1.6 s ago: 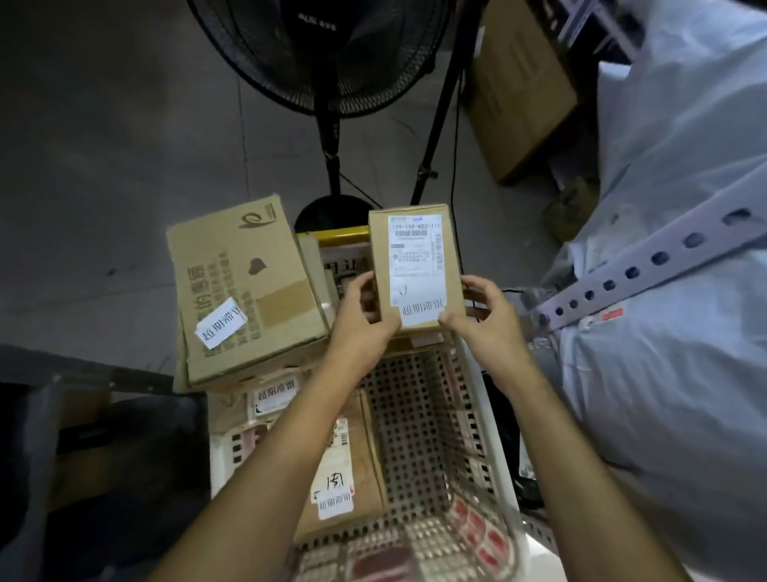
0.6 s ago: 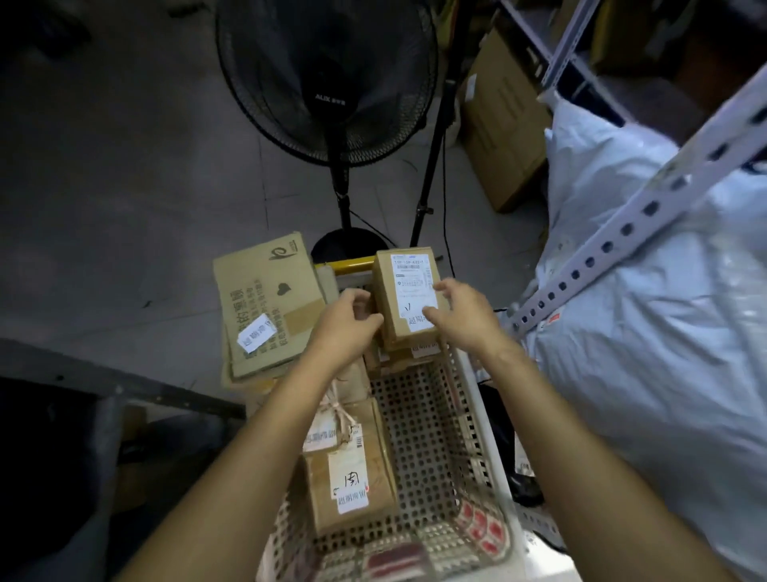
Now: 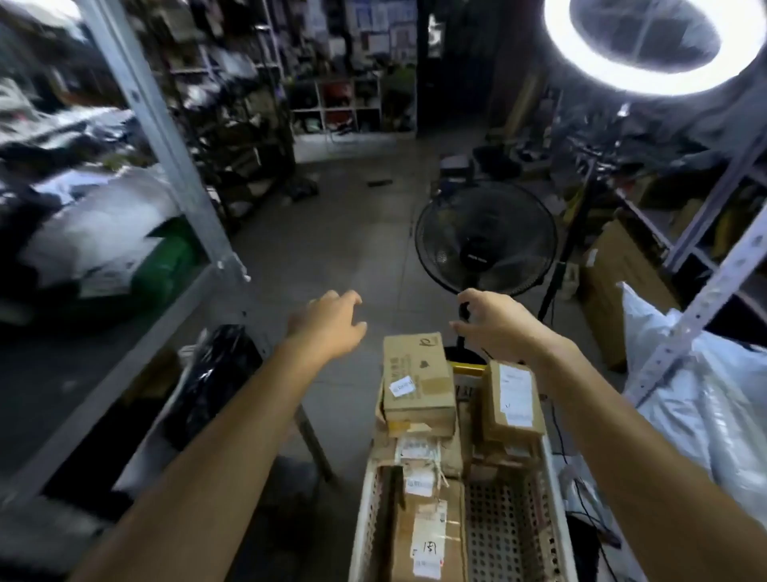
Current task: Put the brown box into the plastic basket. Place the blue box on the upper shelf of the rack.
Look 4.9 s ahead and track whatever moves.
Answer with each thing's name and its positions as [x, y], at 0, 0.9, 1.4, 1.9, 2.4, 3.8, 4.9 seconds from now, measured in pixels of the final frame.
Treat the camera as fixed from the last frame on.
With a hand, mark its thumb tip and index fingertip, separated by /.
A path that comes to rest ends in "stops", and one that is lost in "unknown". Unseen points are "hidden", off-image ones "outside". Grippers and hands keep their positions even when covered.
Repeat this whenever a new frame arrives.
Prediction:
right hand: [449, 322]/[458, 296] outside unknown

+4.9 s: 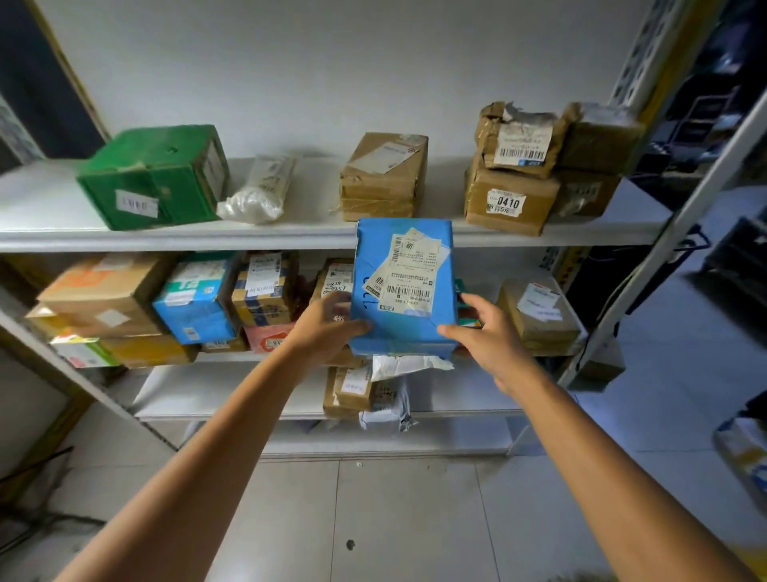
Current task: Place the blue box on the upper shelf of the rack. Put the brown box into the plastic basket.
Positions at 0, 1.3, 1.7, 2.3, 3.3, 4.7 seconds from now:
blue box with white labels: [404, 286] [378, 191] [347, 176] [354, 108] [387, 147] [387, 147]
left hand: [371, 327]/[363, 302] [329, 249]/[325, 217] [301, 234]/[297, 206] [310, 120]/[302, 112] [332, 179]/[323, 157] [327, 317]/[311, 295]
right hand: [438, 327]/[446, 297] [420, 252]/[433, 224] [385, 222]/[402, 192] [391, 110]/[395, 96] [412, 173]/[423, 166] [349, 300]/[366, 290]

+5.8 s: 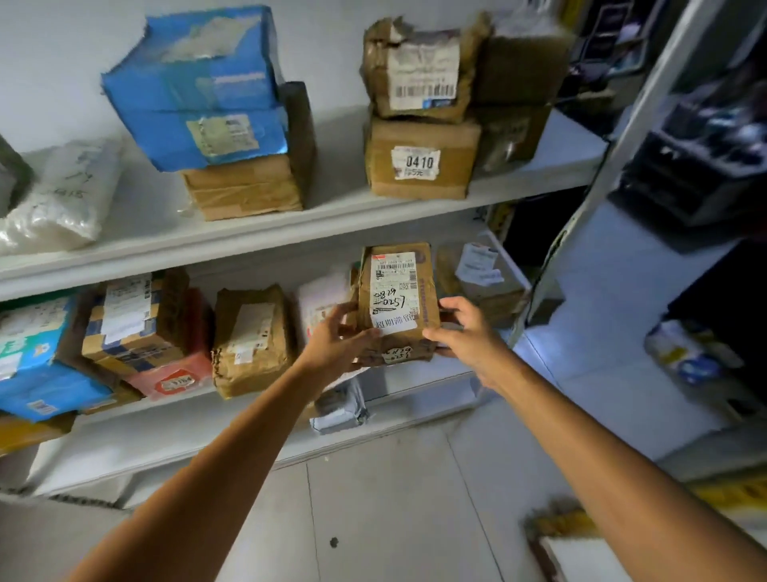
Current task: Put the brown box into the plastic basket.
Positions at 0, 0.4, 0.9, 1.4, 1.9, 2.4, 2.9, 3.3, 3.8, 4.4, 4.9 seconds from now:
brown box with handwritten label: [397, 301] [497, 315] [719, 576] hidden hidden hidden outside outside outside outside outside
left hand: [380, 334]/[366, 306] [465, 337]/[467, 306] [625, 549]/[662, 506] outside unknown
right hand: [418, 333]/[432, 304] [512, 357]/[530, 341] outside unknown

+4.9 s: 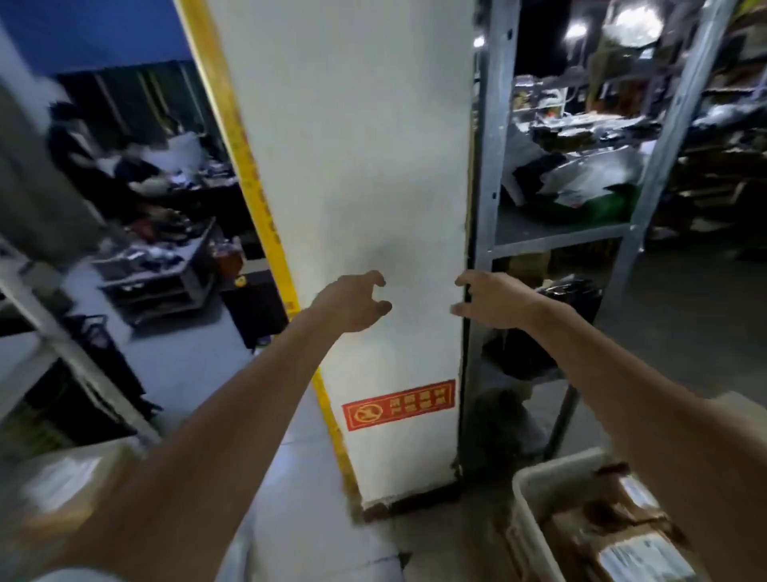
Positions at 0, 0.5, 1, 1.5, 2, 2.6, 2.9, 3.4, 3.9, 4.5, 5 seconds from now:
brown box with slanted label: [66, 492] [66, 492] [66, 492] [61, 490] [65, 494] [79, 498] [82, 490] [83, 471] [269, 401] [524, 376] [683, 384]
left hand: [391, 301]/[382, 282] [62, 482]/[54, 461] [9, 535]/outside [68, 508]/[20, 537] [84, 504]/[40, 530] [84, 516]/[43, 533] [87, 515]/[47, 523] [61, 515]/[26, 505] [242, 450]/[223, 413] [496, 400]/[482, 361] [635, 393]/[631, 358]
right hand: [450, 308]/[456, 284] [144, 421]/[155, 386] [77, 454]/[77, 438] [90, 460]/[83, 449] [99, 468]/[86, 457] [110, 473]/[98, 463] [115, 471]/[104, 454] [118, 475]/[109, 451] [288, 434]/[306, 392] [546, 417]/[567, 392] [688, 422]/[730, 411]

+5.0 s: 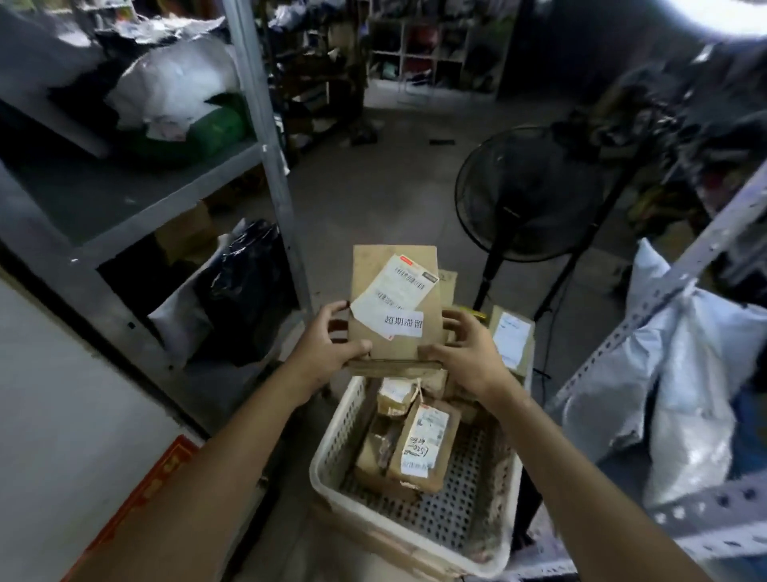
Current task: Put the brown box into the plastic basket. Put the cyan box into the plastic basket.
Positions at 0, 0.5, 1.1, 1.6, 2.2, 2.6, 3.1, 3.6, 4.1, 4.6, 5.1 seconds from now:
brown box with slanted label: [397, 307] [508, 295] [517, 314] [509, 316] [500, 317] [494, 318] [502, 315] [481, 274] [426, 286] stops
left hand: [369, 345]/[347, 305] [478, 307]/[470, 273] [492, 319]/[491, 291] [486, 321]/[485, 294] [481, 319]/[476, 294] [474, 320]/[470, 295] [476, 320]/[476, 293] [450, 281]/[451, 253] [401, 287]/[396, 263] [400, 285]/[395, 264] [394, 242]/[394, 228]
right hand: [419, 348]/[436, 313] [516, 325]/[541, 305] [528, 339]/[547, 325] [518, 338]/[538, 325] [512, 333]/[531, 323] [508, 328]/[525, 322] [514, 328]/[533, 317] [493, 284]/[509, 270] [437, 287]/[452, 276] [439, 286]/[452, 278] [452, 254]/[460, 246]

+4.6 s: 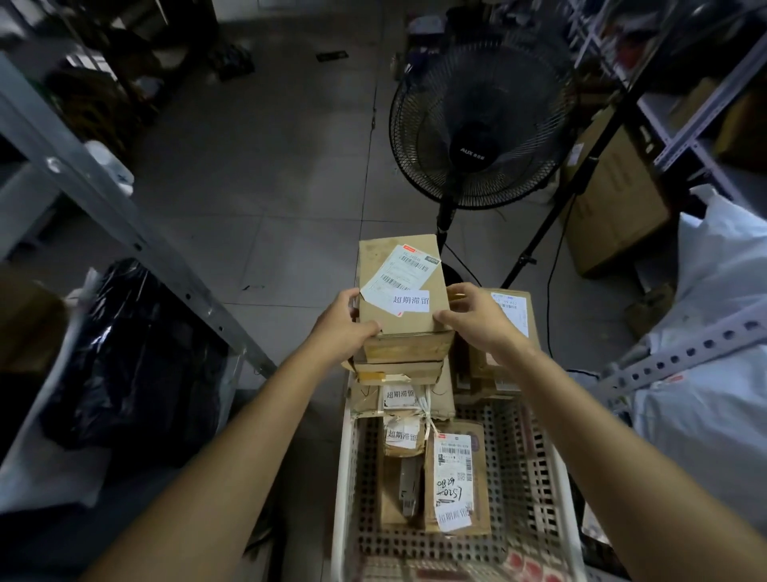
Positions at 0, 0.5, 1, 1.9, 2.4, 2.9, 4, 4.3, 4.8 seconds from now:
left hand: [379, 324]/[358, 287] [361, 280]/[349, 250] [36, 503]/[4, 461] unknown
right hand: [435, 311]/[444, 288] [454, 277]/[458, 254] [268, 357]/[249, 293] unknown

